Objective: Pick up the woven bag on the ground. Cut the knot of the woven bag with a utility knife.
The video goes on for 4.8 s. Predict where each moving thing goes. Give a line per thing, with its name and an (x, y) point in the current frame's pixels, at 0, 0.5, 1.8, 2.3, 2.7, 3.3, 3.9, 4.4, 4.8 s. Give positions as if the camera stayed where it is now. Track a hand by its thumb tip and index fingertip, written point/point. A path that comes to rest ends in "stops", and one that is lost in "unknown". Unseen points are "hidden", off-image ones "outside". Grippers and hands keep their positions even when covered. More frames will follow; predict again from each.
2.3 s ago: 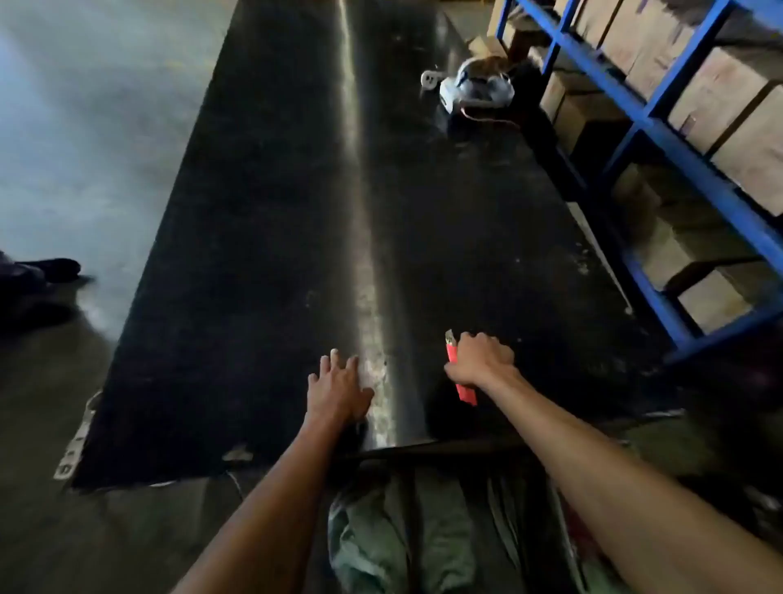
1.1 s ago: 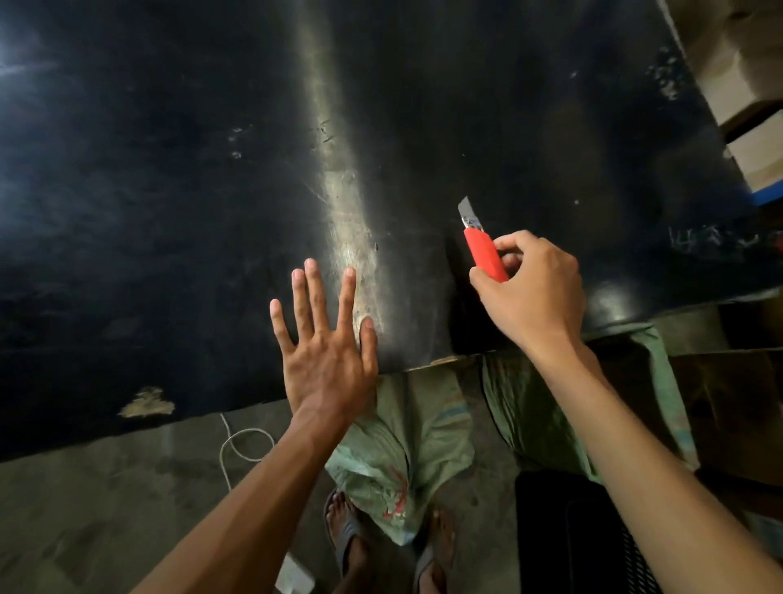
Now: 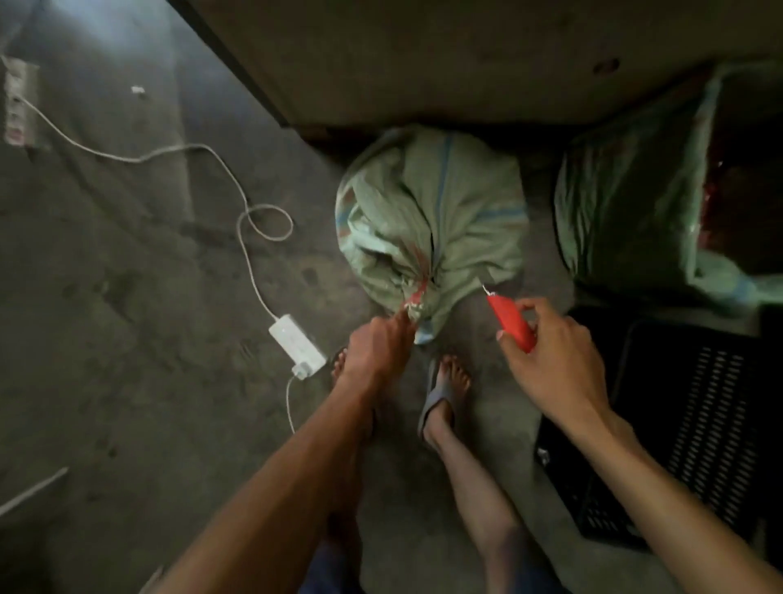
red utility knife: (511, 321) (474, 281) (495, 225) (477, 228) (441, 247) (444, 211) (459, 217) (442, 246) (417, 255)
green striped woven bag: (431, 227) (431, 227) (426, 255) (424, 267) (408, 260) (410, 249) (415, 249) (413, 265) (405, 263)
left hand: (409, 325)/(402, 323) (418, 281)/(429, 251) (430, 254)/(436, 222) (423, 232)/(417, 206) (385, 189)/(418, 185) (365, 183)/(402, 201) (374, 195)/(387, 182) (392, 220)/(402, 210) (389, 211)/(401, 189)
right hand: (497, 329)/(514, 309) (467, 290)/(478, 278) (491, 242)/(498, 218) (470, 243)/(479, 218) (435, 263)/(441, 237) (444, 223)/(440, 206) (458, 230)/(455, 211) (440, 253)/(441, 237) (412, 269)/(412, 240)

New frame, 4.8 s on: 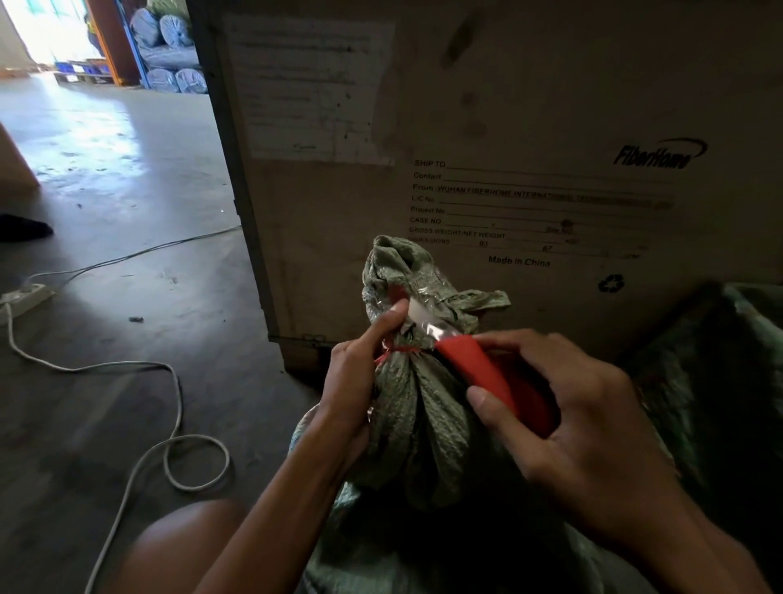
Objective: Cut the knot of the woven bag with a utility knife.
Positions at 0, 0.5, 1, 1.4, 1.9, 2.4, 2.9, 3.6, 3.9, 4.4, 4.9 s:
red utility knife: (480, 369) (479, 400) (501, 409) (503, 408) (488, 397) (499, 404) (521, 412) (492, 385) (524, 319) (566, 302) (517, 307)
green striped woven bag: (434, 459) (419, 462) (430, 463) (436, 464) (432, 458) (440, 460) (452, 470) (455, 445) (456, 452) (482, 452) (453, 444)
left hand: (425, 307)/(431, 331) (403, 303)/(395, 363) (418, 318)/(393, 386) (426, 312)/(405, 372) (407, 314)/(410, 354) (413, 332)/(422, 362) (435, 337)/(434, 377) (430, 325)/(433, 401) (452, 346)/(464, 412) (477, 344)/(486, 380) (448, 352)/(422, 331)
right hand: (470, 398)/(467, 342) (473, 434)/(453, 377) (507, 445)/(471, 386) (502, 443)/(470, 383) (487, 433)/(469, 374) (515, 443)/(479, 389) (534, 458)/(499, 394) (506, 440)/(512, 371) (512, 350)/(541, 294) (562, 310)/(574, 277) (532, 323)/(516, 289)

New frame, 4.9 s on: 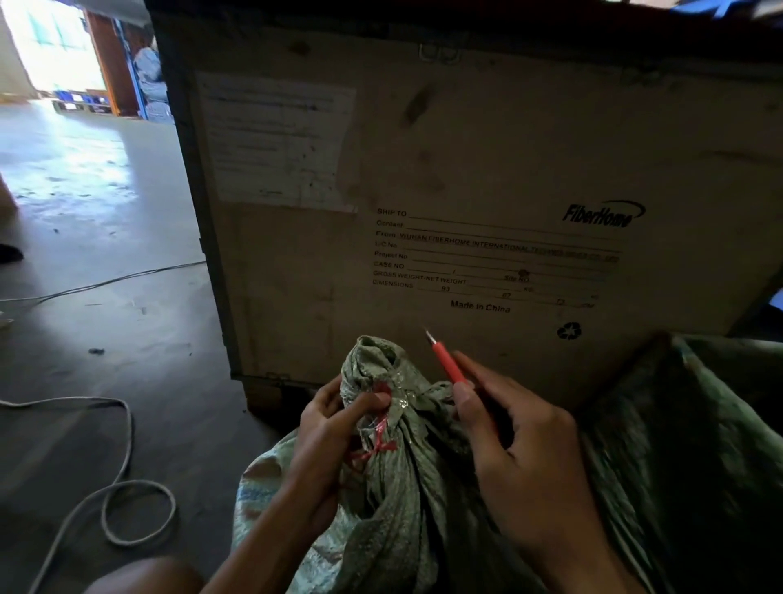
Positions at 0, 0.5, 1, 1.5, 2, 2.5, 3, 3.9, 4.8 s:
red utility knife: (449, 364) (426, 393) (424, 392) (420, 409) (495, 409) (496, 392) (516, 384) (505, 370) (467, 390)
green striped woven bag: (394, 502) (391, 503) (390, 505) (381, 509) (398, 499) (417, 513) (415, 511) (410, 535) (390, 544)
left hand: (392, 403)/(372, 379) (382, 393)/(374, 372) (382, 394)/(376, 373) (366, 383)/(364, 373) (354, 369)/(356, 364) (396, 400)/(401, 380) (394, 394)/(384, 364) (396, 446)/(395, 356) (383, 398)/(409, 419)
right hand: (459, 382)/(451, 344) (443, 407)/(420, 369) (438, 407)/(420, 368) (432, 418)/(413, 396) (474, 413)/(463, 420) (450, 409)/(472, 368) (480, 390)/(495, 366) (472, 407)/(473, 369) (431, 412)/(454, 368)

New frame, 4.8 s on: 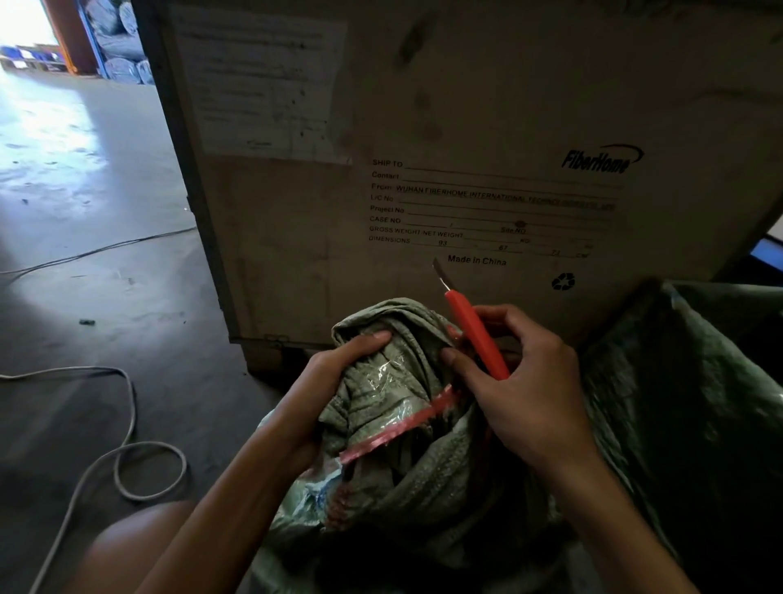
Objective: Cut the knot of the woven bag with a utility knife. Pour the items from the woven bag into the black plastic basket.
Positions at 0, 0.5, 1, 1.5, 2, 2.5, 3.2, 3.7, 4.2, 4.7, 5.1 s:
red utility knife: (473, 329) (478, 337) (473, 352) (433, 370) (470, 335) (479, 326) (560, 351) (598, 564) outside outside outside
green striped woven bag: (404, 472) (404, 466) (401, 463) (372, 447) (396, 429) (415, 438) (404, 456) (408, 483) (392, 509) (390, 521) (384, 490)
left hand: (390, 342)/(416, 362) (389, 360)/(391, 361) (318, 338)/(275, 332) (336, 310)/(358, 324) (382, 355)/(390, 320) (382, 347)/(391, 349) (322, 325)/(345, 323) (365, 321)/(384, 319) (380, 336)/(402, 342) (382, 331)/(406, 330) (359, 328)/(394, 335)
right hand: (439, 351)/(459, 310) (433, 375)/(460, 336) (441, 392)/(454, 350) (384, 424)/(413, 363) (415, 354)/(441, 329) (433, 343)/(458, 317) (532, 347)/(555, 344) (576, 563)/(602, 580) outside (586, 560)/(590, 549) (449, 395)/(455, 383)

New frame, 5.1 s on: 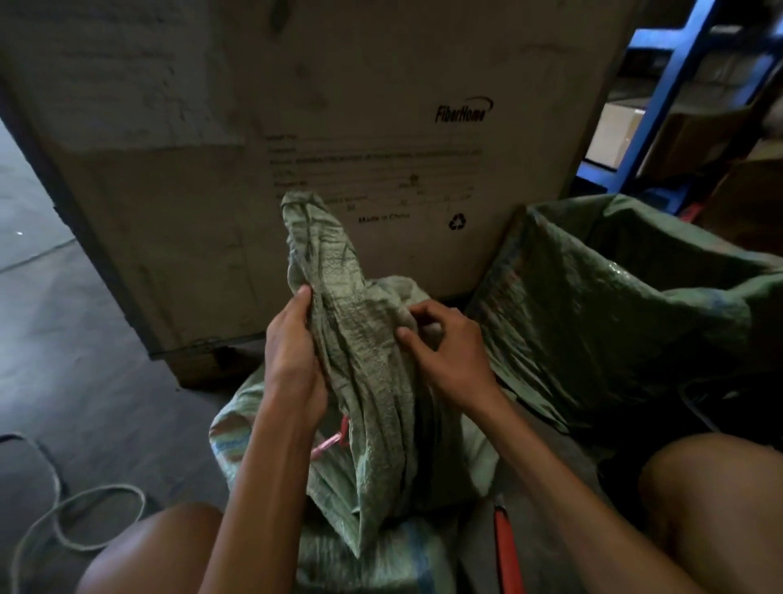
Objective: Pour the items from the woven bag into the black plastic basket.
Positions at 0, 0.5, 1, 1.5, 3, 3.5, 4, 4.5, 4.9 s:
green striped woven bag: (367, 416) (403, 389) (388, 403) (380, 397) hidden hidden outside outside outside
left hand: (308, 292)/(339, 291) (278, 291)/(289, 295) (360, 327)/(367, 363) (308, 334)/(315, 344) unknown
right hand: (398, 326)/(400, 317) (507, 266)/(503, 275) (438, 319)/(432, 323) (453, 320)/(457, 320) unknown

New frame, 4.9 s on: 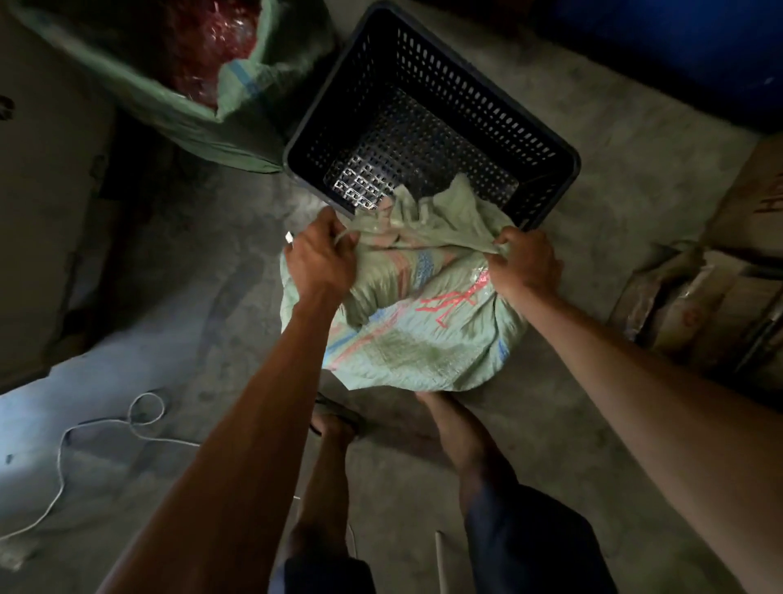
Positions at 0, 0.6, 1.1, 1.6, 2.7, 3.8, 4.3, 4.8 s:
green striped woven bag: (404, 300) (406, 241) (400, 271) (400, 279) (401, 269) (390, 296) (391, 375) (415, 364)
left hand: (349, 229)/(339, 236) (363, 171)/(327, 143) (389, 247)/(376, 214) (359, 259)/(346, 227) (300, 316)/(297, 296) (302, 321)/(295, 311) (183, 321)/(188, 353) outside
right hand: (493, 251)/(496, 243) (461, 188)/(497, 149) (441, 261)/(453, 225) (464, 284)/(465, 256) (417, 387)/(432, 373) (459, 393)/(469, 377) (563, 464)/(565, 423) (770, 467)/(741, 461)

